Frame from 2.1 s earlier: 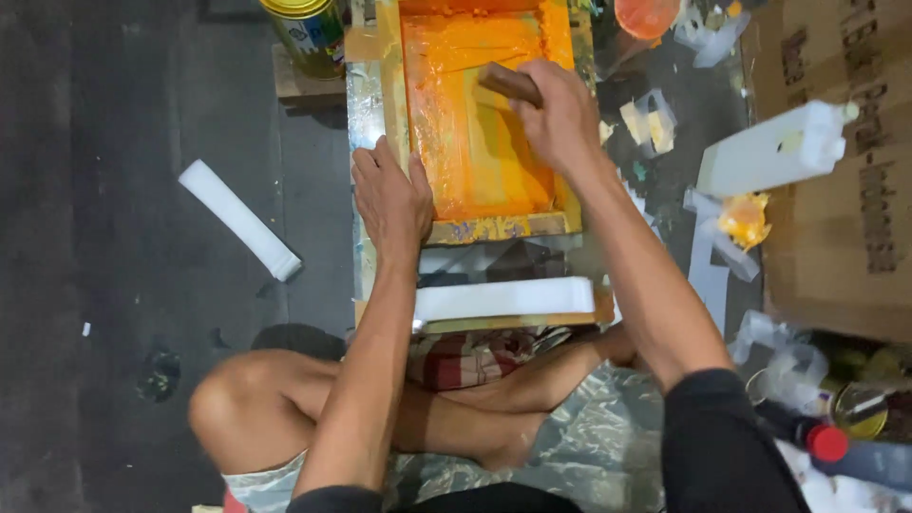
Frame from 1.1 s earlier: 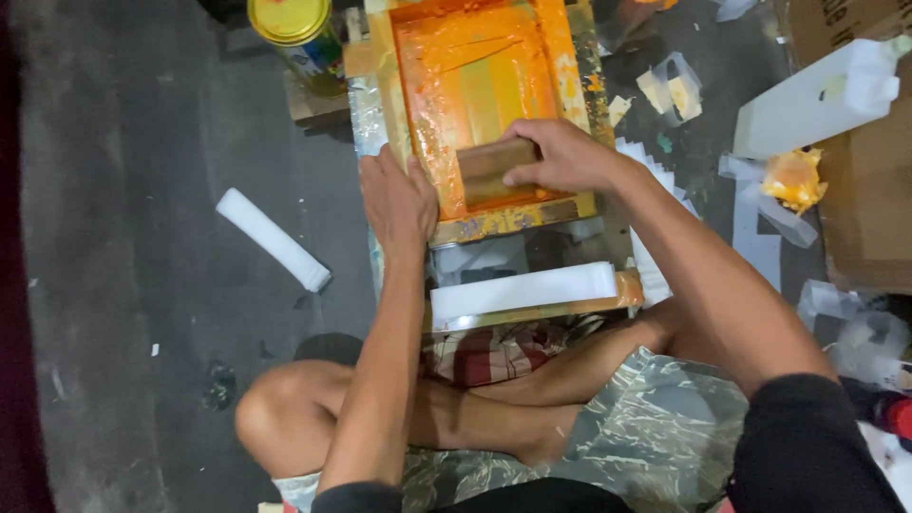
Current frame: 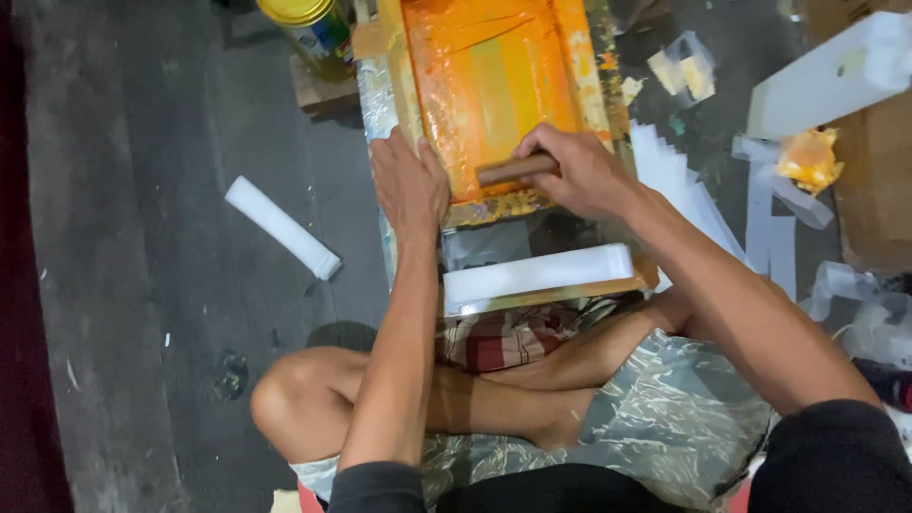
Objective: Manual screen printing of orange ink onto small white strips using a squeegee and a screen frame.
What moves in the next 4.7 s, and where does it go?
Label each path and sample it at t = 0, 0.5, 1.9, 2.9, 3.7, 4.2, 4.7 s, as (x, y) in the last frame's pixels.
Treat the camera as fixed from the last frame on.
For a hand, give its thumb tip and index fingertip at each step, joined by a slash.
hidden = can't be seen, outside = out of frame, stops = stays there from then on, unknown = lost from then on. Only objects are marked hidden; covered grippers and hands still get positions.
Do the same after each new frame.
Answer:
brown wooden squeegee: (516, 170) (504, 125) (510, 120) (536, 178) (504, 98) (535, 199) (502, 116)
left hand: (423, 145)/(405, 135) (426, 151)/(406, 137) (426, 131)/(401, 114) (438, 128)/(415, 112) (426, 150)/(401, 131) (437, 148)/(415, 132) (423, 144)/(400, 126)
right hand: (533, 177)/(522, 160) (522, 134)/(510, 102) (523, 135)/(513, 96) (548, 189)/(545, 161) (532, 104)/(519, 84) (557, 207)/(541, 188) (521, 126)/(512, 96)

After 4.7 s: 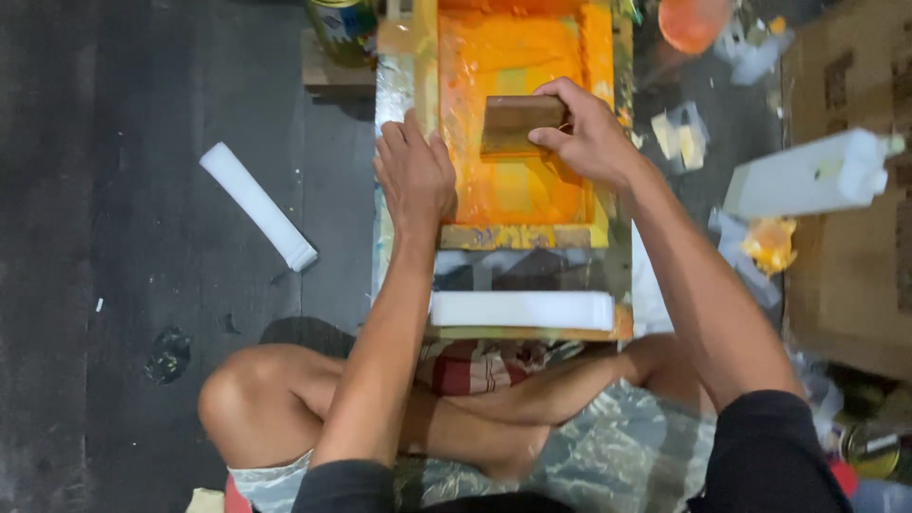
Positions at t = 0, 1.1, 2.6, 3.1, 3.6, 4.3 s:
brown wooden squeegee: (522, 124) (533, 196) (530, 184) (523, 83) (533, 147) (532, 148)
right hand: (538, 137)/(535, 106) (545, 207)/(543, 180) (544, 194)/(538, 162) (535, 96)/(537, 60) (550, 162)/(545, 142) (543, 160)/(536, 128)

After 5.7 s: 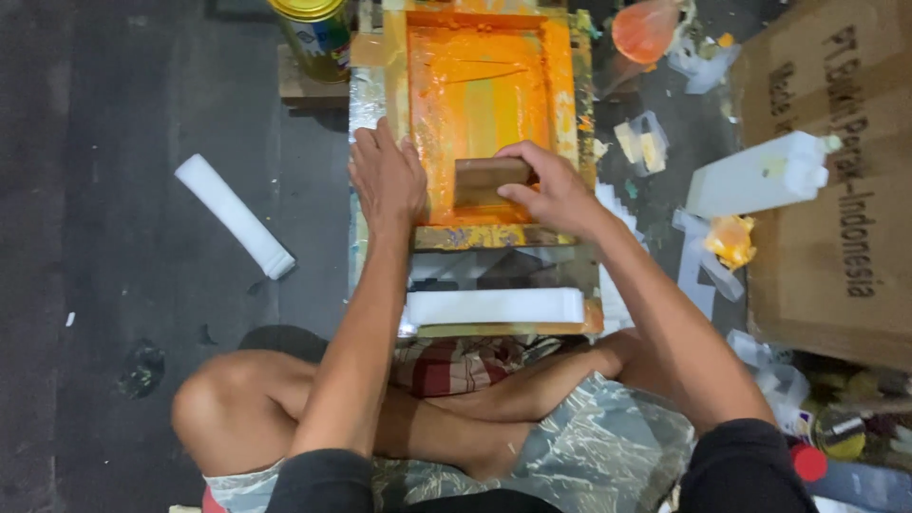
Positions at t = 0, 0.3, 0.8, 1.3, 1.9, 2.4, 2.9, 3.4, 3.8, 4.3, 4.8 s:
brown wooden squeegee: (492, 181) (480, 125) (491, 129) (497, 199) (481, 91) (494, 195) (563, 160) (568, 183) stops
orange-inked wooden screen frame: (482, 123) (482, 123) (482, 123) (482, 123) (482, 123) (482, 123) (482, 123) (489, 122) (504, 124) (499, 120) (482, 126)
translucent white strip: hidden hidden hidden hidden hidden hidden hidden hidden (486, 208) (481, 197) (535, 244)
left hand: (408, 139)/(387, 121) (404, 143)/(384, 126) (407, 150)/(386, 126) (408, 136)/(387, 122) (405, 148)/(382, 129) (410, 147)/(389, 130) (404, 157)/(389, 140) (434, 245)/(389, 191) (416, 168)/(367, 119) (409, 145)/(357, 103) (425, 221)/(389, 177)
right hand: (502, 187)/(494, 155) (490, 140)/(485, 103) (507, 142)/(502, 122) (508, 210)/(503, 189) (496, 109)/(491, 76) (519, 204)/(500, 184) (564, 183)/(582, 153) (565, 200)/(607, 173) (521, 266)/(517, 257) (491, 251)/(486, 248) (627, 233)/(624, 217)

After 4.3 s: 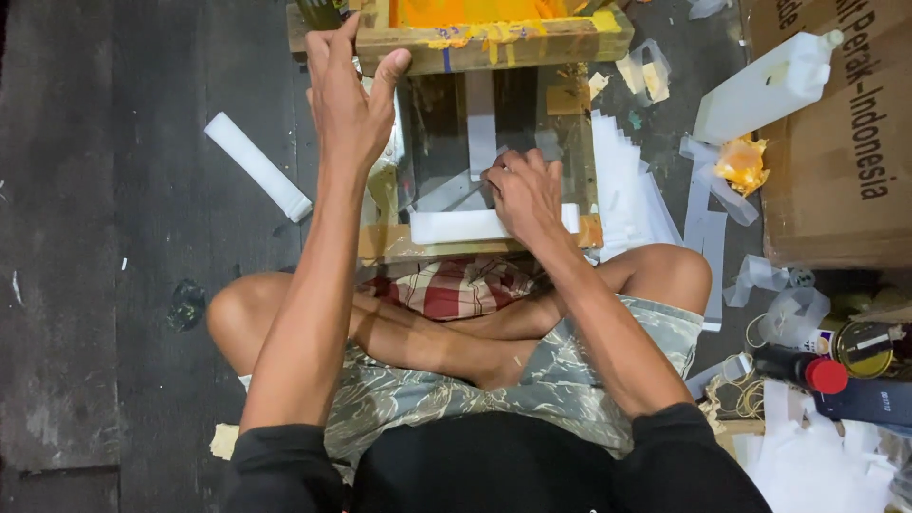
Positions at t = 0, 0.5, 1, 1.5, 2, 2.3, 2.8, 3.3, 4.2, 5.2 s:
orange-inked wooden screen frame: (487, 23) (479, 47) (477, 74) stops
translucent white strip: (482, 123) (521, 137) (272, 93) (205, 136) hidden hidden hidden hidden hidden hidden
left hand: (405, 50)/(358, 16) (429, 148)/(395, 106) (271, 148)/(267, 132) (256, 180)/(267, 180) (259, 178)/(269, 178) (272, 148)/(277, 135) (693, 275)/(689, 232) (707, 260)/(709, 208) (567, 193)/(573, 173) (486, 198)/(490, 200)
right hand: (494, 178)/(489, 177) (610, 122)/(606, 106) (338, 85)/(324, 67) (241, 160)/(232, 159) (307, 196)/(291, 198) (429, 184)/(409, 174) (731, 263)/(732, 227) (725, 256)/(729, 213) (654, 206)/(651, 168) (628, 199)/(640, 166)

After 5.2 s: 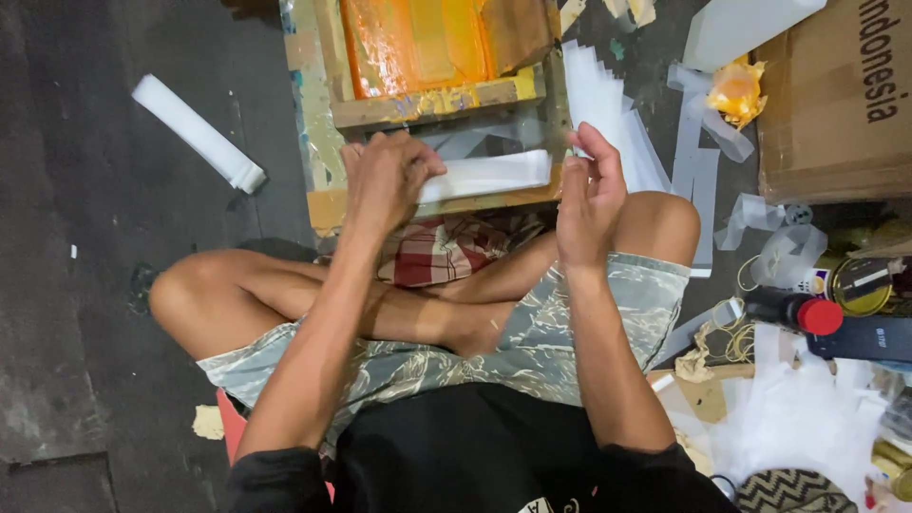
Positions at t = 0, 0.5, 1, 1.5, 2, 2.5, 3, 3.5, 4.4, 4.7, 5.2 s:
orange-inked wooden screen frame: (430, 43) (430, 43) (423, 36) outside outside outside outside (424, 6) (427, 35) stops
translucent white strip: (482, 168) (468, 149) (475, 159) (436, 71) (417, 45) (414, 50) (411, 78) hidden hidden hidden hidden
stack of white strips: (470, 181) (470, 181) (470, 181) (470, 181) (470, 181) (470, 181) (470, 181) (470, 181) (454, 189) (457, 184) (448, 177)
left hand: (432, 171)/(435, 173) (407, 157)/(398, 155) (353, 140)/(331, 106) (301, 8)/outside outside outside (295, 20)/outside (354, 123)/(325, 89) (422, 212)/(410, 160) (412, 196)/(400, 188) (393, 190)/(389, 170)
right hand: (572, 161)/(583, 124) (549, 137)/(540, 132) (575, 164)/(553, 148) (480, 134)/(489, 88) (429, 140)/(429, 104) (425, 138)/(425, 95) (437, 153)/(433, 119) (496, 162)/(484, 133) (502, 204)/(496, 161) (503, 190)/(498, 157) (503, 183)/(497, 154)

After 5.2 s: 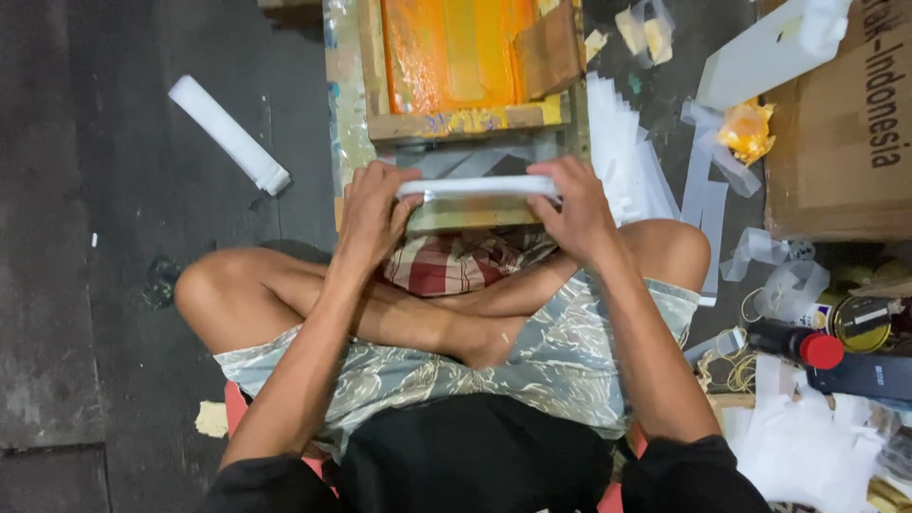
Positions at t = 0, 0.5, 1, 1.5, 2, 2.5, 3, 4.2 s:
brown wooden squeegee: (549, 51) (549, 51) (549, 51) (549, 51) (549, 51) outside outside outside
left hand: (423, 196)/(421, 176) (404, 192)/(406, 161) (447, 212)/(452, 168) (453, 208)/(452, 165) (371, 60)/(348, 47) (382, 53)/(358, 45) (381, 56)/(358, 48) (379, 61)/(357, 51)
right hand: (531, 197)/(528, 168) (546, 184)/(556, 142) (540, 206)/(526, 155) (548, 205)/(530, 157) (568, 105)/(593, 74) (515, 42)/(524, 8) (461, 8)/outside (464, 1)/outside

